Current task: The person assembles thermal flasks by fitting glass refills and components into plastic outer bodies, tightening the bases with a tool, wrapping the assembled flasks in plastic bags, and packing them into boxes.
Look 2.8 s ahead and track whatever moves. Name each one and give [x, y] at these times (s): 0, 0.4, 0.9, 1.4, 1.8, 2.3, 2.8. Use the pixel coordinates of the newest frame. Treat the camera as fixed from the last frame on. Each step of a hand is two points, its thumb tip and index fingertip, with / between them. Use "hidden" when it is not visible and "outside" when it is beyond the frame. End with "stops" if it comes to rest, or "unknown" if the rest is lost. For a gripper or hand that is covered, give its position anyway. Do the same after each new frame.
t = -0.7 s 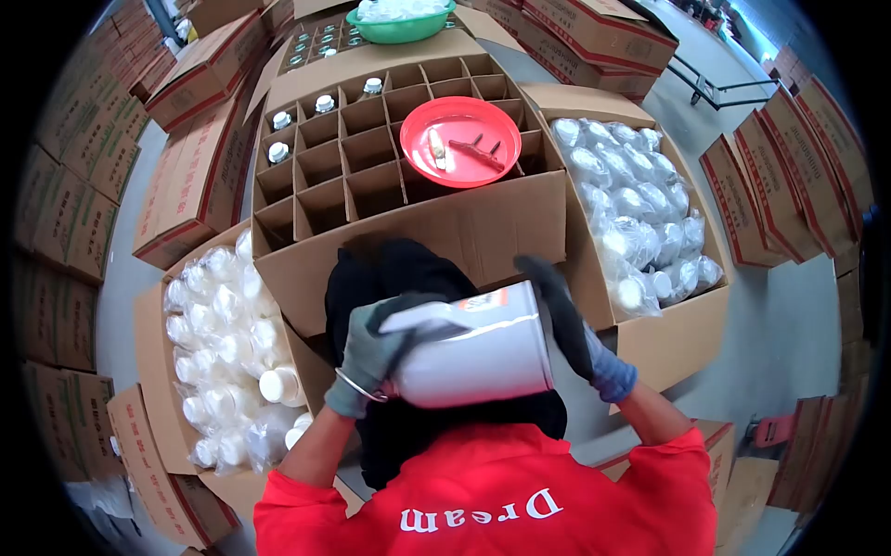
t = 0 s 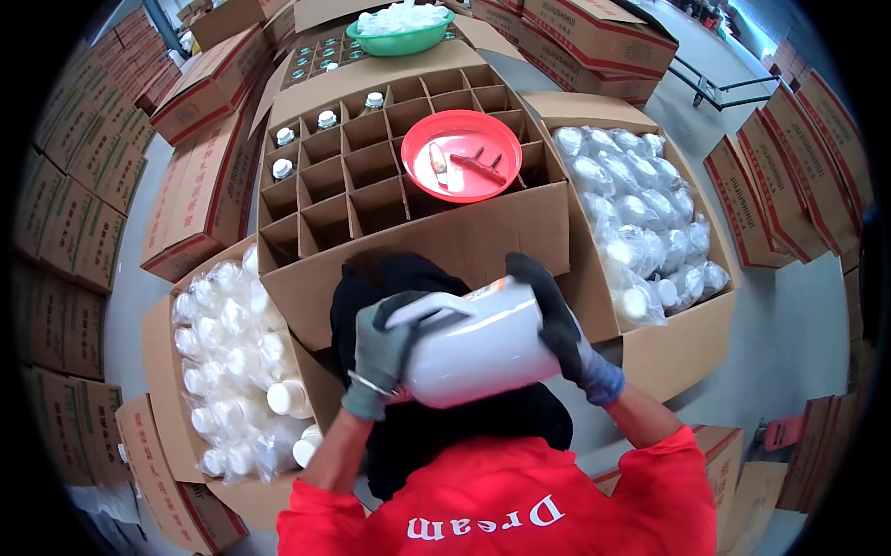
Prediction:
white plastic thermal flask with handle: [477, 343] [375, 308] [352, 328] [357, 300] [366, 327] [363, 283] [373, 304]
red two-pronged tightening tool: [477, 167] [468, 150] [414, 182] [424, 245] [427, 278] [444, 248] [419, 233]
left hand: [420, 320]/[428, 300] [310, 304]/[319, 286] [315, 309]/[321, 304] [295, 301]/[304, 288] [315, 302]/[325, 302] [299, 293]/[303, 274] [307, 291]/[315, 282]
right hand: [542, 347]/[511, 275] [460, 192]/[463, 164] [427, 210]/[409, 183] [410, 255]/[406, 257] [434, 286]/[403, 272] [423, 243]/[420, 254] [426, 263]/[416, 243]

